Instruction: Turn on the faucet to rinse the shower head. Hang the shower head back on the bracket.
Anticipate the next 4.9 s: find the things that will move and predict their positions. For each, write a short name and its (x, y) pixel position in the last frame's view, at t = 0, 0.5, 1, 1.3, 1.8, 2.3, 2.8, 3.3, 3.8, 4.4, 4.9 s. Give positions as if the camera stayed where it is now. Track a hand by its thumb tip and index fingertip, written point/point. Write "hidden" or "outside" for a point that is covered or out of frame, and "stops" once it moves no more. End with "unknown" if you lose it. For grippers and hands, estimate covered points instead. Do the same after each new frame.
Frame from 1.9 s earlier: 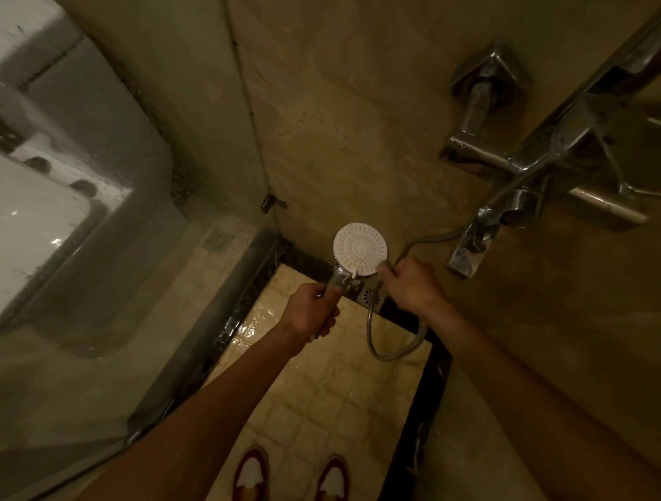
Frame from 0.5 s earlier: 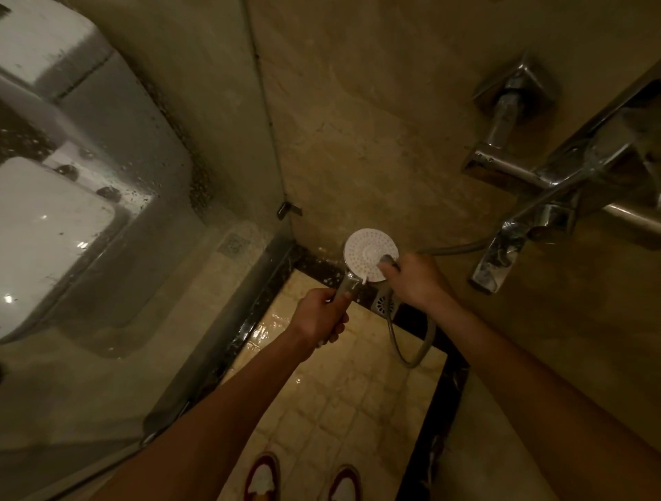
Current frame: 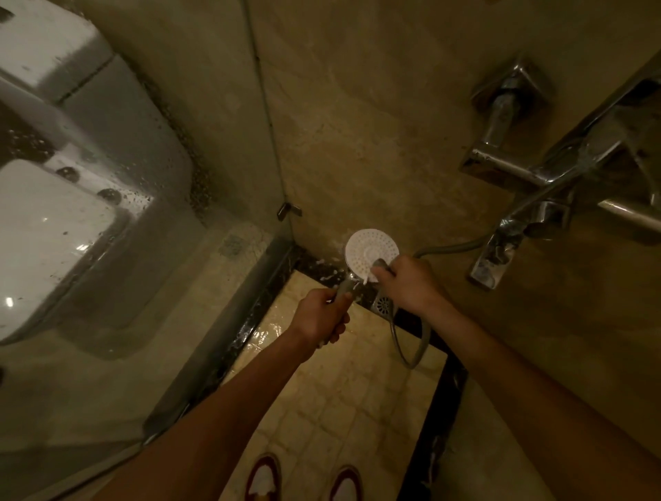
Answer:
chrome handheld shower head: (366, 263) (368, 264) (365, 266) (356, 264) (358, 253) (363, 250) (365, 237) (420, 78) hidden hidden hidden
flexible metal shower hose: (410, 367) (405, 369) (405, 376) (393, 381) (441, 434) (540, 429) outside outside hidden hidden hidden
chrome faucet lever: (637, 147) (637, 147) (637, 147) (637, 147) (637, 147) (637, 147) outside outside stops
left hand: (348, 291)/(350, 309) (351, 294)/(353, 312) (347, 295)/(349, 315) (338, 294)/(341, 317) (339, 289)/(342, 313) (340, 291)/(346, 314) (342, 281)/(347, 317) (359, 199)/(378, 234) unknown
right hand: (376, 260)/(388, 285) (370, 271)/(384, 295) (375, 275)/(389, 304) (402, 273)/(411, 303) (495, 226)/(504, 255) (587, 234)/(594, 261) (581, 217)/(570, 217) outside/(628, 265) unknown

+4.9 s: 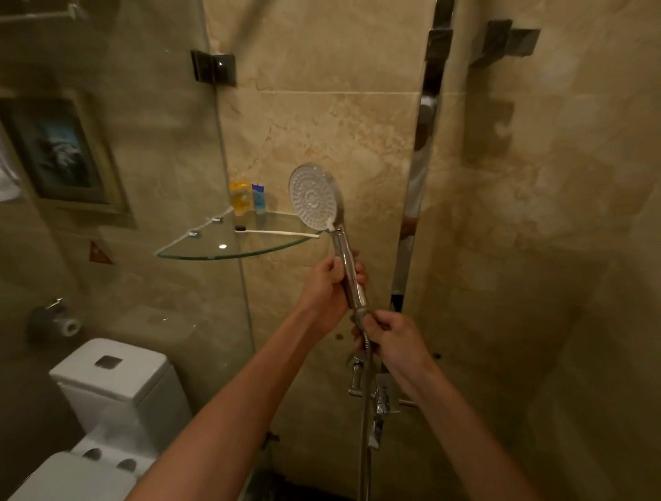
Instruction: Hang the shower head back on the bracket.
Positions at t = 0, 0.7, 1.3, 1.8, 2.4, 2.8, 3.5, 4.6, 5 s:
chrome handheld shower head: (323, 213) (338, 216) (348, 207) (353, 203) (354, 203) (336, 211) (363, 202) (331, 207) (360, 207)
flexible metal shower hose: (365, 460) (371, 469) (380, 465) (376, 469) (369, 453) (386, 453) (380, 455) (393, 456) (385, 457)
left hand: (347, 262)/(359, 256) (375, 258)/(357, 253) (362, 256)/(374, 250) (371, 262)/(376, 248) (367, 251)/(375, 254) (376, 253)/(373, 252) (378, 254)/(372, 253) (383, 249)/(371, 250) (370, 257)/(377, 243)
right hand: (361, 319)/(350, 324) (361, 328)/(351, 333) (378, 322)/(364, 326) (359, 327)/(348, 331) (368, 320)/(355, 324) (375, 317)/(362, 320) (374, 315)/(365, 315) (377, 315)/(369, 315) (378, 320)/(363, 321)

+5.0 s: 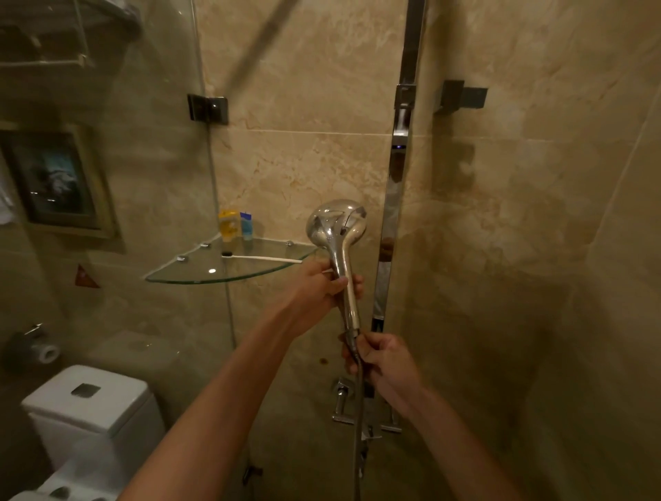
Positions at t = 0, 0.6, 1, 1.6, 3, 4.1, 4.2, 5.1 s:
chrome handheld shower head: (337, 236) (332, 227) (323, 227) (335, 220) (338, 219) (333, 208) (333, 208) (337, 225)
flexible metal shower hose: (357, 477) (356, 479) (354, 481) (356, 482) (354, 475) (360, 482) (361, 482) (367, 488)
left hand: (346, 281)/(353, 268) (355, 280)/(344, 266) (342, 283)/(331, 259) (339, 271)/(350, 257) (359, 260)/(355, 246) (347, 260)/(364, 248) (350, 254)/(366, 248) (352, 266)/(361, 251)
right hand: (354, 341)/(339, 342) (348, 336)/(333, 339) (346, 339)/(330, 337) (349, 341)/(335, 333) (348, 340)/(334, 332) (358, 335)/(345, 329) (362, 334)/(348, 327) (364, 340)/(359, 323)

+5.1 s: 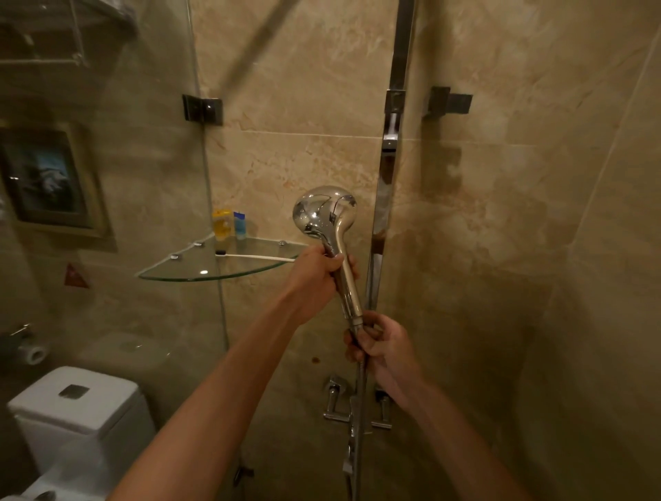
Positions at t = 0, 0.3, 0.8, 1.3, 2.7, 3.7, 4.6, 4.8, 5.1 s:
chrome handheld shower head: (328, 223) (329, 221) (331, 220) (334, 211) (369, 229) (390, 320) (411, 433) (406, 436) (405, 422)
flexible metal shower hose: (356, 475) (355, 472) (355, 483) (355, 489) (363, 497) outside outside outside outside
left hand: (343, 263)/(351, 249) (348, 254)/(351, 245) (351, 257)/(352, 249) (354, 271)/(359, 254) (358, 283)/(374, 281) (373, 376)/(386, 368) (369, 425)/(369, 433) stops
right hand: (354, 334)/(350, 318) (350, 335)/(351, 319) (351, 345)/(352, 323) (354, 347)/(352, 326) (363, 329)/(352, 328) (406, 382)/(389, 388) (433, 476)/outside (429, 480)/outside (428, 469)/(413, 496)

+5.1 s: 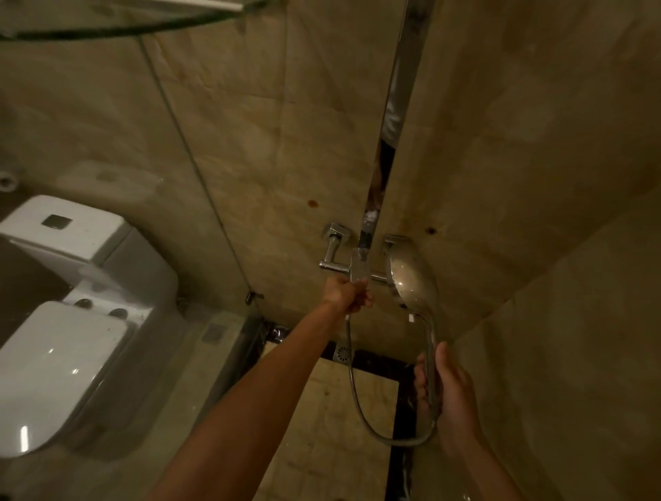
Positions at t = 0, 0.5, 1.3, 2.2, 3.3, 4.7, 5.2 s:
chrome handheld shower head: (417, 289) (424, 323) (484, 332) (538, 337) (583, 358) (589, 366) (592, 363)
flexible metal shower hose: (369, 428) (384, 430) (398, 434) (393, 436) (411, 445) (416, 450) (403, 456)
chrome faucet lever: (359, 268) (361, 258) (362, 263) (355, 260) (362, 259) (367, 254) (367, 250)
left hand: (367, 283)/(366, 288) (364, 272)/(364, 273) (363, 271)/(365, 274) (363, 274)/(364, 276) (363, 273)/(364, 273) (371, 277)/(376, 255) (376, 277)/(375, 262)
right hand: (436, 344)/(411, 365) (439, 382)/(420, 398) (501, 387)/(483, 396) (544, 399)/(521, 406) (585, 426)/(558, 427) (590, 435)/(561, 435) (590, 433)/(562, 433)

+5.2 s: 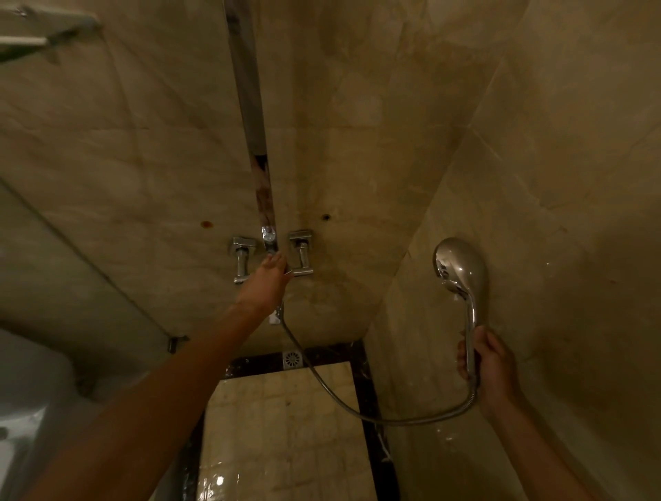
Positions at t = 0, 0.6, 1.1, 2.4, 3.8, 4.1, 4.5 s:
chrome handheld shower head: (463, 279) (455, 271) (451, 267) (441, 261) (430, 252) (430, 251) (424, 243)
flexible metal shower hose: (362, 416) (363, 401) (359, 408) (359, 406) (353, 400) (353, 395) (356, 405)
left hand: (290, 273)/(285, 260) (289, 271)/(287, 266) (287, 272)/(285, 263) (286, 272)/(286, 263) (278, 280)/(281, 252) (281, 281)/(280, 251) (292, 293)/(282, 261)
right hand: (476, 329)/(461, 338) (472, 321)/(460, 332) (469, 318)/(456, 326) (459, 312)/(446, 321) (449, 300)/(434, 313) (448, 298)/(433, 312) (426, 302)/(431, 311)

